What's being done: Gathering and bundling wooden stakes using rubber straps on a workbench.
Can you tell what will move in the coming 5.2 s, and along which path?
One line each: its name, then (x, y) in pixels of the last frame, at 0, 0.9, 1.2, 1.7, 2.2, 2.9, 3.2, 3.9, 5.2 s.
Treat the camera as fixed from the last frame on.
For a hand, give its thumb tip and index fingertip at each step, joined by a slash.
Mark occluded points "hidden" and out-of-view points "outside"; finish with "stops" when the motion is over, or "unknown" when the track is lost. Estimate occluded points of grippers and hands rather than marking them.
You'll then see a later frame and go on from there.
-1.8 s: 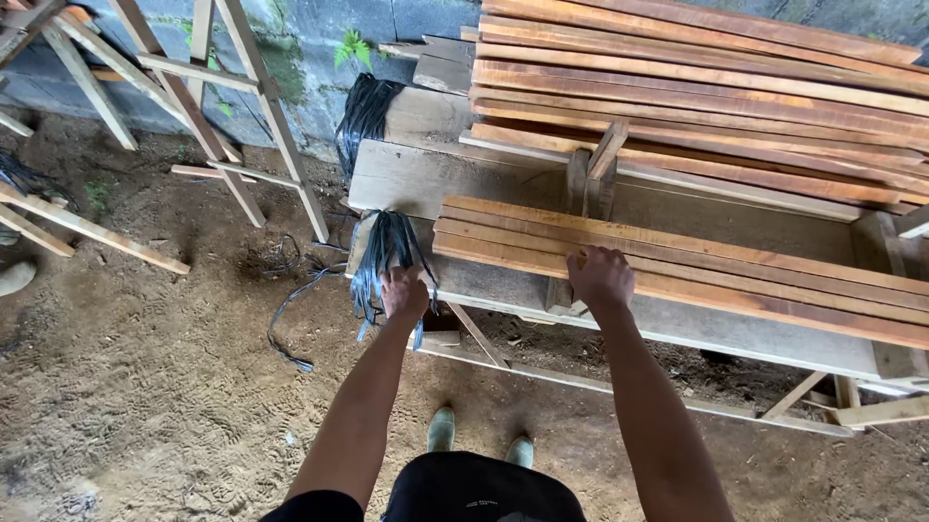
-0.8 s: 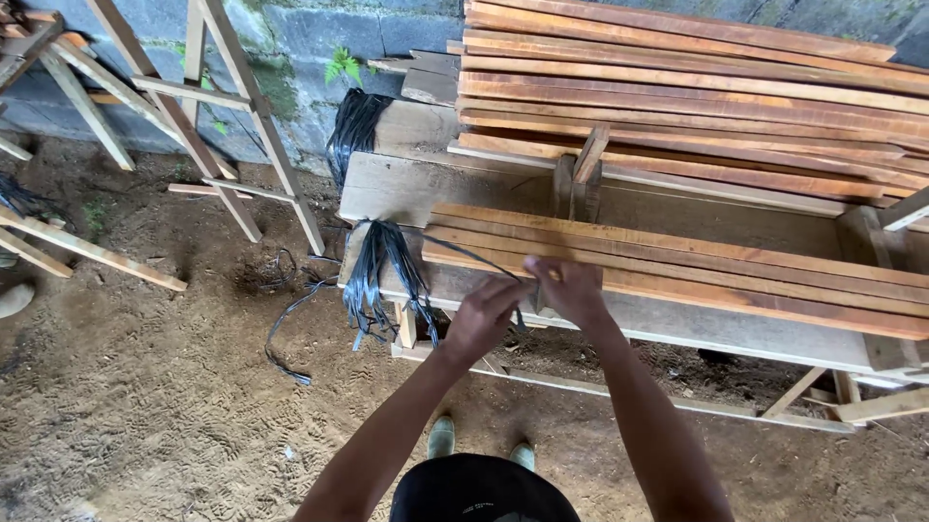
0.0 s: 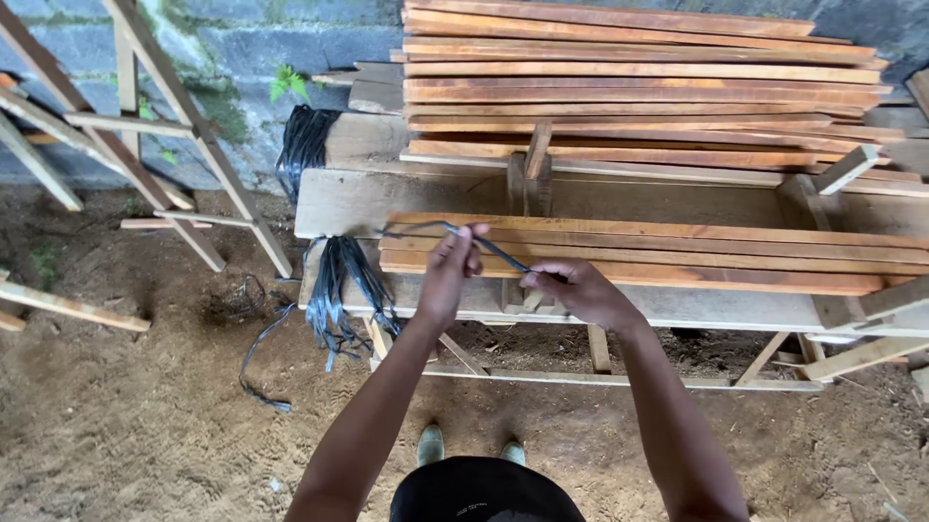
black rubber strap: (486, 244) (582, 229) (580, 204) (586, 181) (628, 196) (683, 221) (671, 221) (649, 241) (621, 234)
left hand: (462, 231)/(484, 228) (551, 222)/(564, 227) (560, 198)/(573, 204) (488, 158)/(501, 160) (561, 178)/(572, 184) (584, 214)/(586, 219) (630, 290)/(631, 301) (590, 313)/(586, 307) (601, 298)/(608, 295)
right hand: (537, 279)/(522, 280) (646, 228)/(647, 209) (594, 211)/(586, 209) (677, 206)/(669, 200) (651, 206)/(659, 172) (646, 197)/(645, 197) (637, 213)/(632, 213) (623, 249)/(619, 254) (660, 198)/(648, 208)

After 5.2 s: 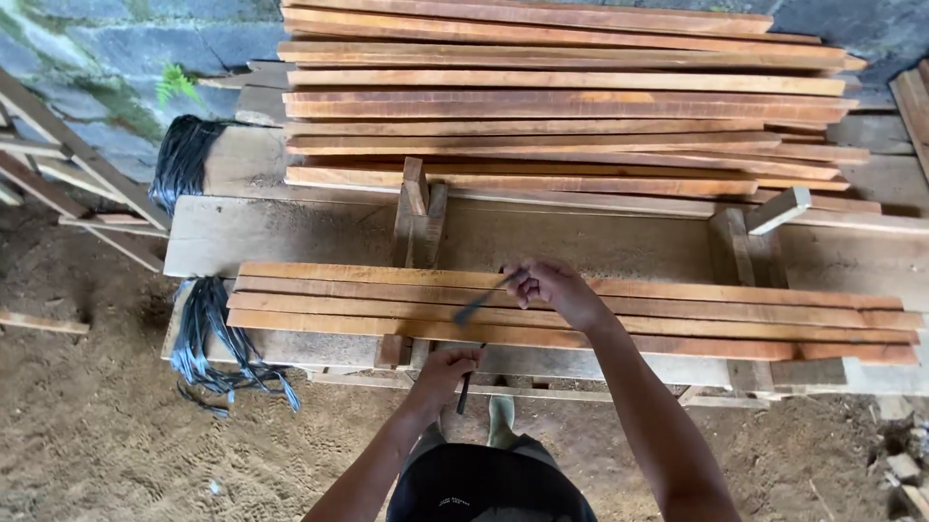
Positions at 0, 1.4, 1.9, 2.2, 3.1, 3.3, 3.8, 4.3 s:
black rubber strap: (491, 296) (475, 275) (467, 271) (466, 273) (471, 285) (468, 286) (458, 289) (455, 287)
left hand: (471, 362)/(483, 357) (473, 253)/(481, 245) (464, 247)/(469, 238) (466, 251)/(461, 245) (472, 265)/(469, 279) (469, 267)/(470, 281) (462, 266)/(474, 265) (458, 245)/(468, 251)
right hand: (525, 263)/(513, 273) (487, 226)/(476, 236) (480, 233)/(476, 229) (481, 245)/(476, 235) (488, 254)/(504, 258) (482, 255)/(473, 258) (476, 253)/(473, 259) (478, 253)/(468, 246)

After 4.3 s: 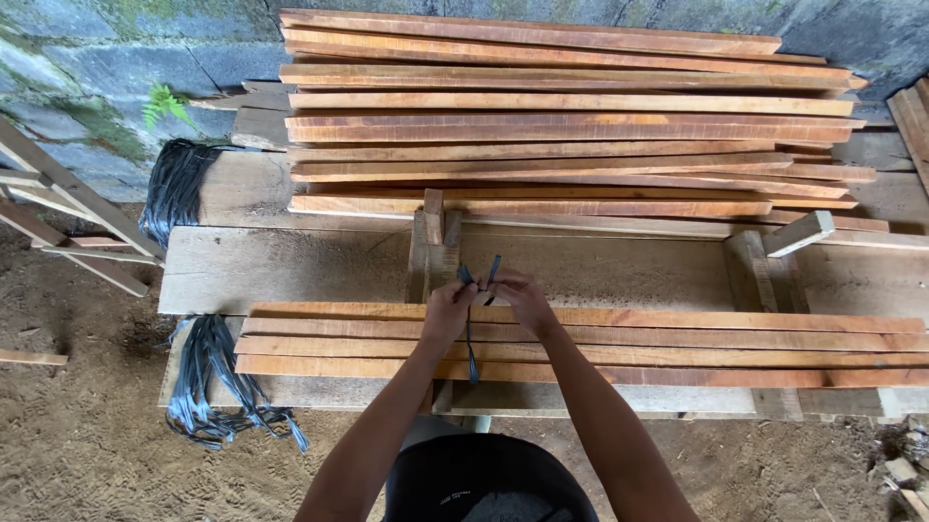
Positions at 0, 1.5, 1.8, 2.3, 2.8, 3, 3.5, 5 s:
left hand: (473, 280)/(483, 284) (466, 290)/(466, 289) (464, 287)/(463, 285) (468, 288)/(466, 285) (471, 291)/(468, 292) (466, 287)/(466, 292) (465, 286)/(467, 287) (471, 305)/(470, 306)

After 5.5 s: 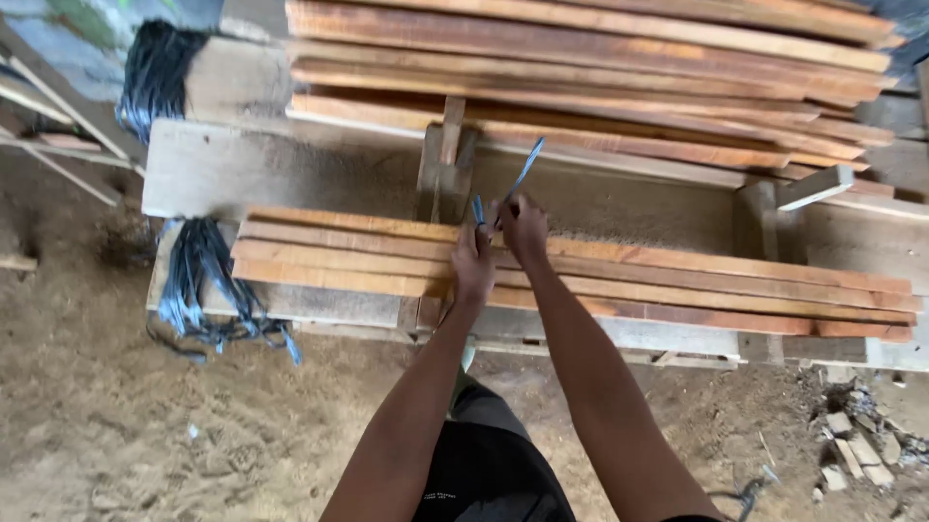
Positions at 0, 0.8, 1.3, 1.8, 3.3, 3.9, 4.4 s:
left hand: (484, 227)/(483, 236) (476, 236)/(487, 246) (465, 227)/(482, 239) (468, 240)/(476, 251) (469, 239)/(483, 246) (468, 227)/(482, 239) (470, 240)/(483, 248)
right hand: (497, 201)/(505, 215) (503, 182)/(498, 193) (481, 185)/(493, 195) (478, 181)/(473, 199) (481, 174)/(479, 196) (471, 177)/(472, 196) (485, 179)/(482, 193)

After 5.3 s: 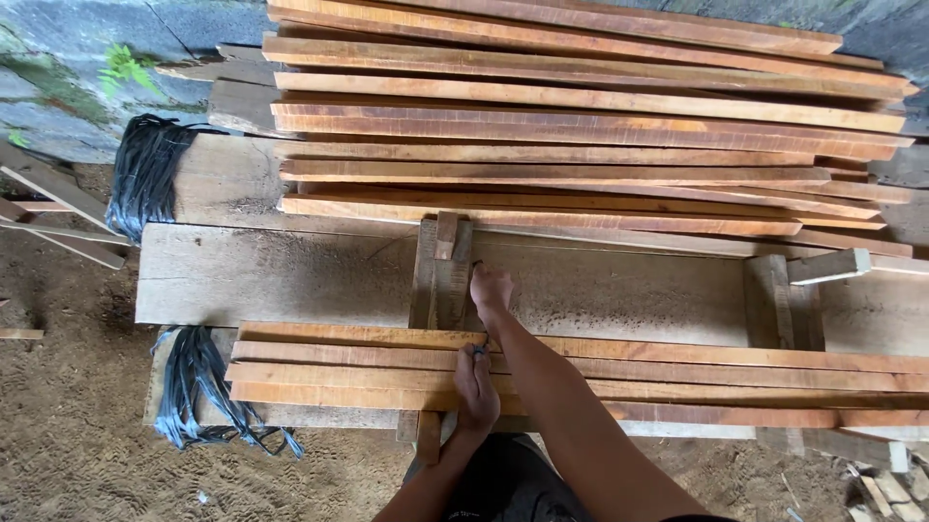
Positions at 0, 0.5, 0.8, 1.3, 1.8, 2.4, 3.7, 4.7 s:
black rubber strap: (482, 348) (484, 348) (482, 353) (478, 349) (476, 340) (477, 350) (471, 348) (476, 366)
left hand: (480, 358)/(487, 350) (473, 361)/(488, 364) (472, 362)/(490, 366) (478, 360)/(485, 357) (467, 348)/(480, 354) (467, 355)/(482, 365) (462, 299)/(458, 303) (458, 345)/(454, 342)
right hand: (482, 267)/(478, 286) (490, 275)/(484, 293) (489, 278)/(482, 298) (481, 271)/(481, 291) (486, 270)/(481, 290) (484, 273)/(480, 292) (489, 338)/(488, 341) (474, 368)/(479, 361)

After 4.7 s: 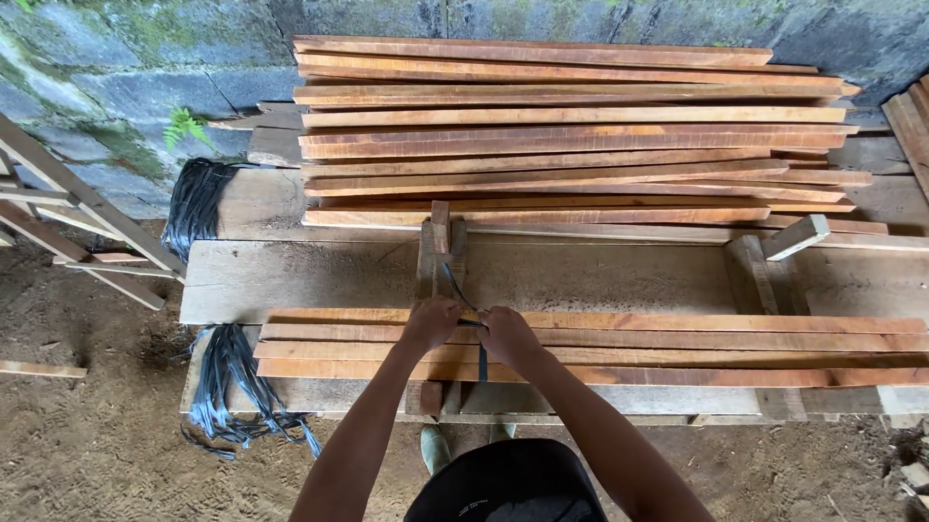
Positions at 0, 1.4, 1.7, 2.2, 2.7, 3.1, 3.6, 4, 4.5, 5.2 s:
left hand: (463, 308)/(460, 311) (480, 295)/(479, 292) (478, 302)/(478, 291) (482, 301)/(480, 299) (480, 298)/(478, 301) (474, 297)/(471, 300) (472, 309)/(457, 299) (470, 308)/(455, 304) (473, 309)/(462, 301) (481, 312)/(473, 310)
right hand: (479, 327)/(483, 324) (516, 283)/(515, 298) (491, 264)/(483, 277) (473, 261)/(473, 270) (485, 302)/(478, 293) (478, 303)/(478, 300) (478, 308)/(477, 303) (478, 306)/(479, 305) (478, 300)/(492, 314) (476, 304)/(494, 313)

